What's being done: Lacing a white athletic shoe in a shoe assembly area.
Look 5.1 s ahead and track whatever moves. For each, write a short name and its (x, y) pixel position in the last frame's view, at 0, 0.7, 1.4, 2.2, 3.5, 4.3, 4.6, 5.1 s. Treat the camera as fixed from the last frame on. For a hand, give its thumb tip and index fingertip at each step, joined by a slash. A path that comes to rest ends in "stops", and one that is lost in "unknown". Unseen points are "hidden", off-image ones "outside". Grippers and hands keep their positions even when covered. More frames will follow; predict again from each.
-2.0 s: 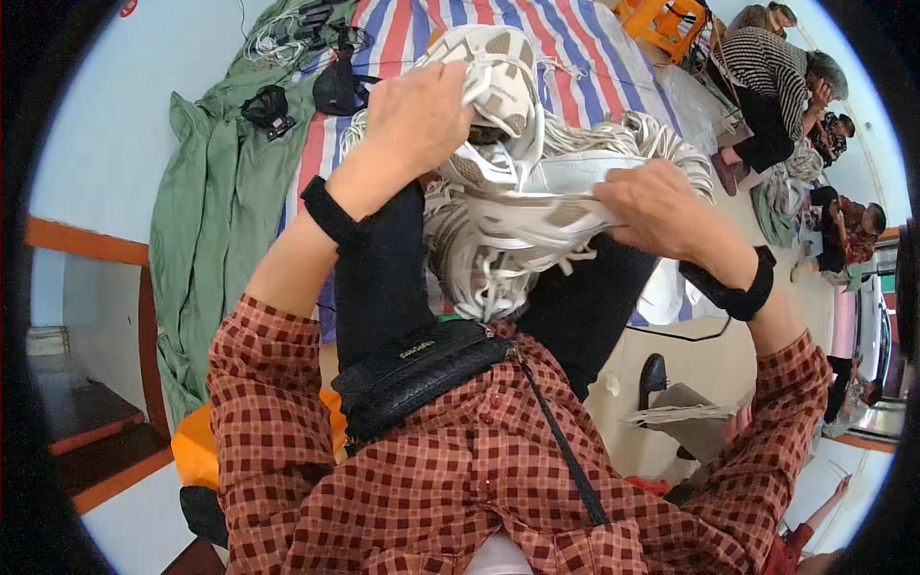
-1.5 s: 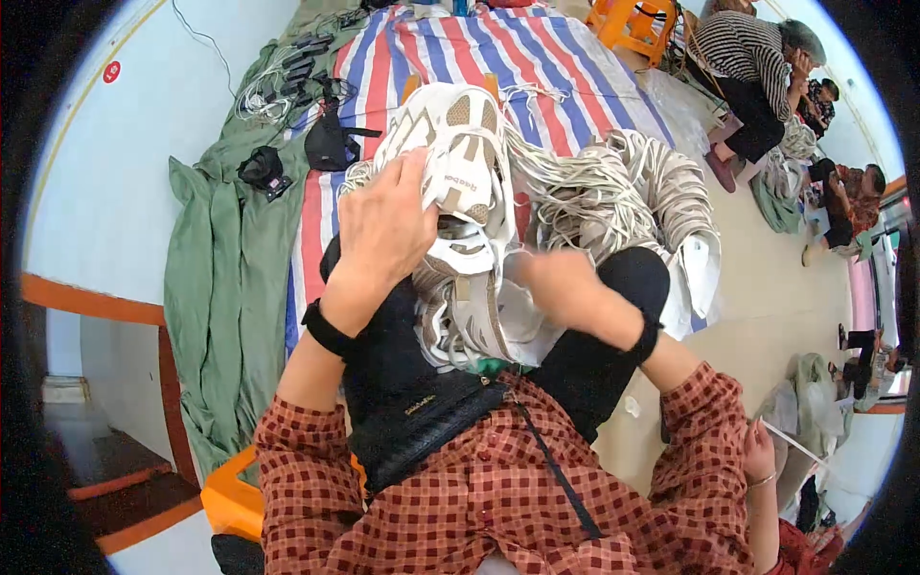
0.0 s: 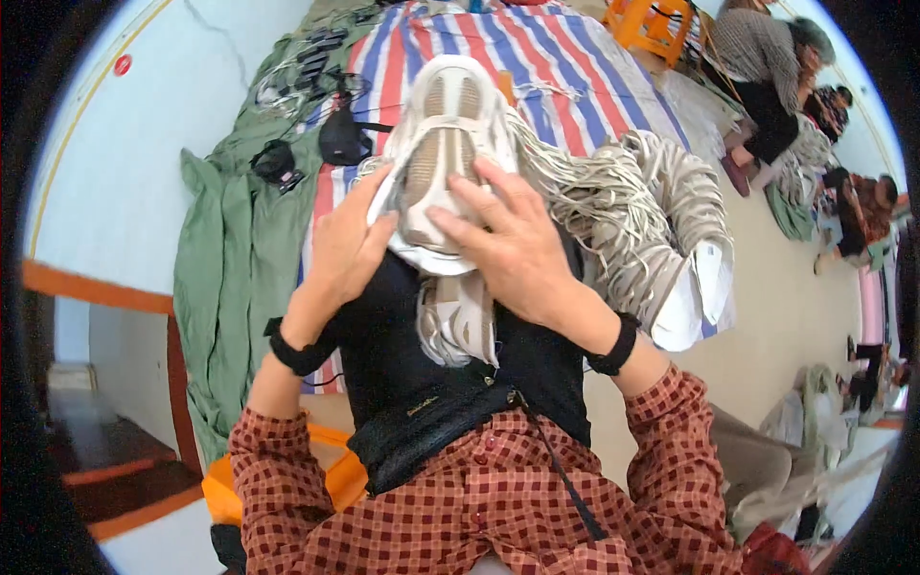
white and tan shoe upper: (446, 165) (438, 184) (453, 175) (460, 170) stops
flat white shoelace: hidden (524, 139) (543, 121) (498, 246) (401, 211) (460, 188) (466, 187) (458, 188)
left hand: (384, 219)/(384, 171) (382, 242)/(376, 198) (397, 258)/(386, 189) (106, 241)/(127, 222) (201, 297)/(201, 273) (439, 152)/(414, 116) (440, 150)/(416, 112) (447, 147)/(415, 105)
right hand: (475, 244)/(443, 213) (540, 145)/(539, 144) (564, 124)/(565, 129) (725, 325)/(712, 336) (522, 152)/(514, 145) (489, 142)/(489, 133) (486, 137)/(491, 137) (472, 144)/(477, 139)

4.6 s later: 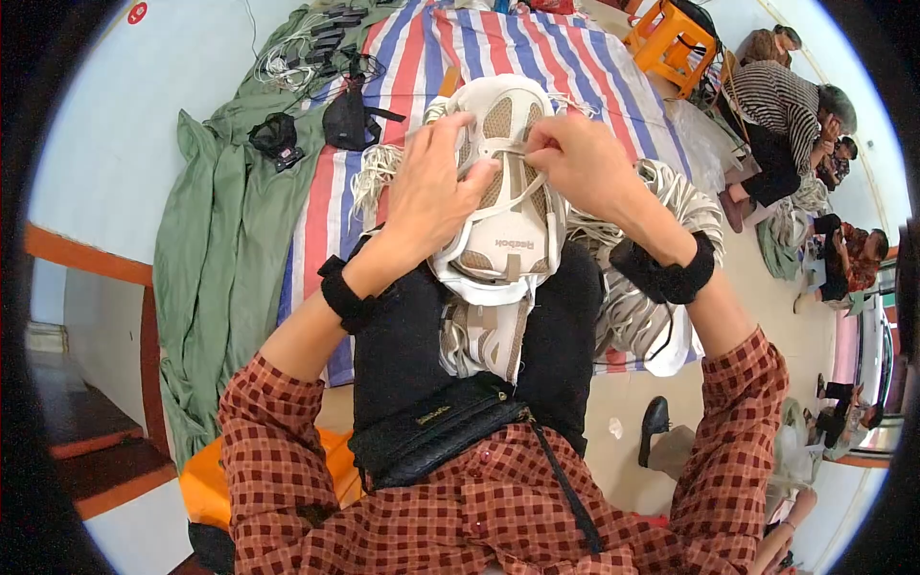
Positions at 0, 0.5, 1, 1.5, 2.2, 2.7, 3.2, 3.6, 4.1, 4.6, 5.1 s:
flat white shoelace: (503, 203) (496, 203) (489, 206) (484, 206) (477, 207) (479, 199) (476, 198) (471, 196) (466, 176) (512, 163) (524, 171)
left hand: (486, 161)/(464, 115) (491, 158)/(460, 105) (492, 164)/(493, 143) (486, 161)/(494, 139) (484, 161)/(492, 138) (478, 156)/(489, 137) (477, 154)/(489, 138) (478, 155)/(491, 141) (477, 158)/(492, 140) (487, 157)/(480, 125) (489, 147)/(476, 145)
right hand: (533, 156)/(536, 156) (519, 160)/(523, 155) (535, 160)/(537, 156) (523, 158)/(531, 158) (522, 172)/(520, 166) (527, 164)/(529, 154) (524, 167)/(529, 166) (515, 167)/(518, 169) (511, 158)/(514, 160) (547, 157)/(542, 151) (562, 195)/(554, 188)

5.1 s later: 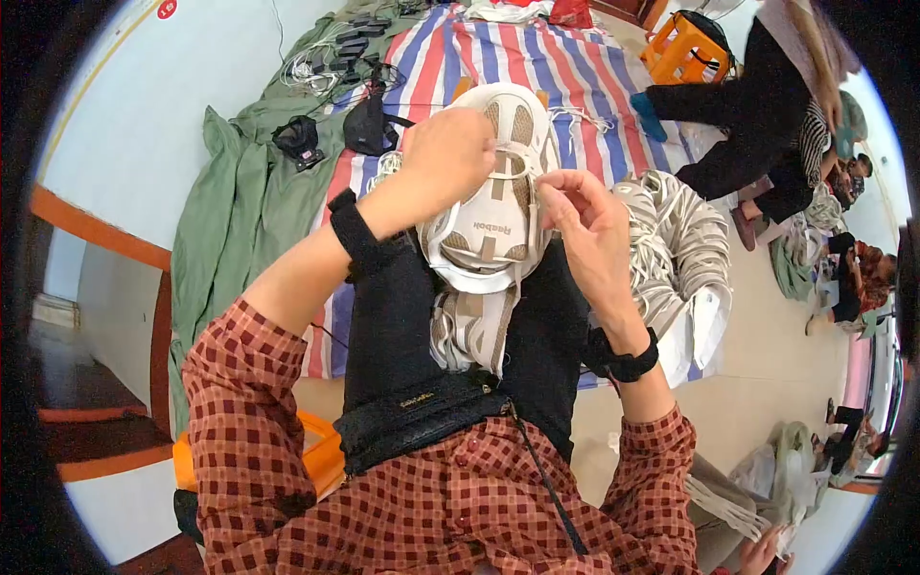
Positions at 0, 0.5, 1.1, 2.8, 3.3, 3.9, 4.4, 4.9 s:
flat white shoelace: (513, 170) (474, 152) (454, 169) (517, 186) (493, 154) (501, 153) (523, 157) (501, 155)
left hand: (483, 148)/(472, 147) (459, 124)/(455, 122) (466, 142)/(475, 138) unknown
right hand: (545, 190)/(540, 184) (514, 173)/(509, 149) (480, 172)/(487, 162) (760, 431)/(764, 428) (774, 394)/(774, 387) (567, 167)/(561, 169) (555, 143)/(558, 141) (537, 156)/(536, 142)

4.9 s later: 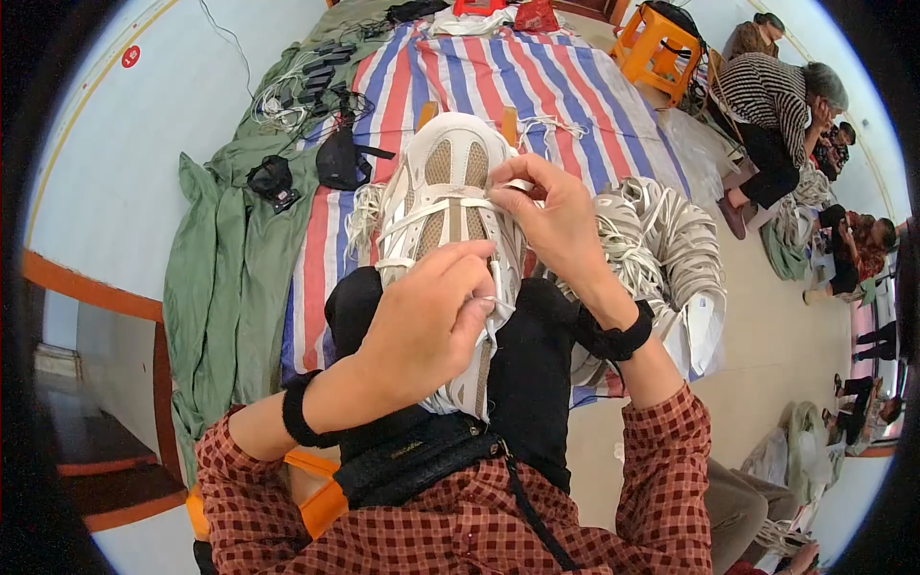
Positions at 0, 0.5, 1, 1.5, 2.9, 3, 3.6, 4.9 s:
white and tan shoe upper: (457, 218) (454, 226) (454, 233) (452, 235) (454, 240) (452, 238) (454, 243) (461, 242)
flat white shoelace: (460, 203) (445, 206) (436, 179) (464, 182) (433, 216) (431, 215) (472, 209) (463, 206)
left hand: (479, 305)/(476, 288) (420, 256)/(426, 272) (414, 190)/(410, 196) (431, 193)/(422, 188) (408, 215)/(421, 196) (406, 213)/(419, 192) (446, 245)/(466, 232) (485, 251)/(467, 253)
right hand: (501, 195)/(499, 178) (502, 194)/(500, 151) (456, 176)/(457, 133) (482, 166)/(481, 139) (449, 250)/(453, 245) (444, 254)/(449, 250) (507, 241)/(507, 194) (512, 243)/(496, 221)

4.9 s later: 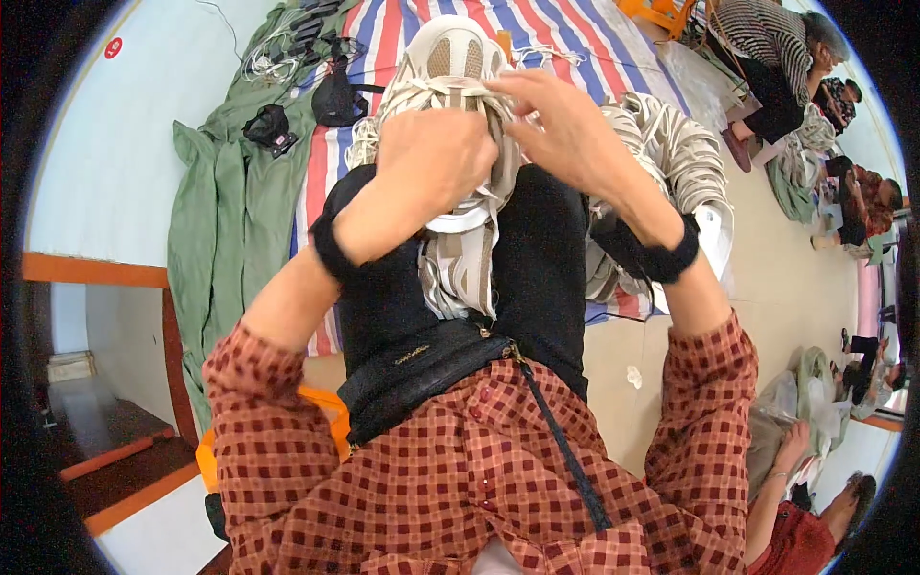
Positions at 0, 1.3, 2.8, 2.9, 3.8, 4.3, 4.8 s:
flat white shoelace: (457, 89) (480, 95) (421, 86) (426, 33) outside (448, 22) (466, 27)
left hand: (482, 130)/(464, 137) (467, 90)/(464, 93) outside/(326, 34) outside outside stops
right hand: (507, 119)/(490, 100) (506, 111)/(497, 95) (486, 88)/(501, 87) (497, 84)/(515, 79) (451, 57)/(438, 42) (423, 78)/(408, 72) (491, 31)/(487, 33)

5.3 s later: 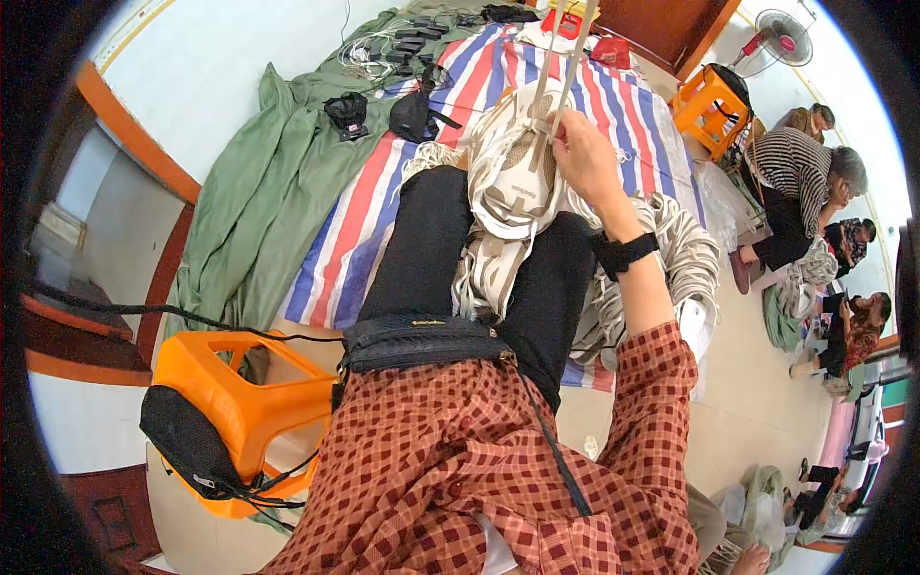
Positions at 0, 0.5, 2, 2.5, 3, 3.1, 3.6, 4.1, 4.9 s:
white and tan shoe upper: (520, 161) (523, 159) (523, 159) (523, 159) (523, 159) (525, 157) (527, 157) (538, 152) (538, 152)
flat white shoelace: (552, 101) (554, 95) (548, 109) (554, 217) (557, 189) (552, 184) (538, 199) (508, 235) (544, 149)
left hand: (496, 45)/(513, 40) (491, 40)/(509, 36) (444, 28)/(455, 25) (450, 121)/(457, 106) (531, 128)/(526, 127) (521, 128)/(514, 132) (524, 125)/(514, 119) (540, 187)/(530, 176) (404, 191)/(400, 219)
right hand: (560, 139)/(555, 122) (585, 123)/(587, 110) (525, 173)/(516, 168) (617, 375)/(609, 378) (583, 246)/(588, 225) (580, 245)/(585, 224) (551, 291)/(551, 283) (488, 317)/(497, 305) (611, 295)/(600, 296)

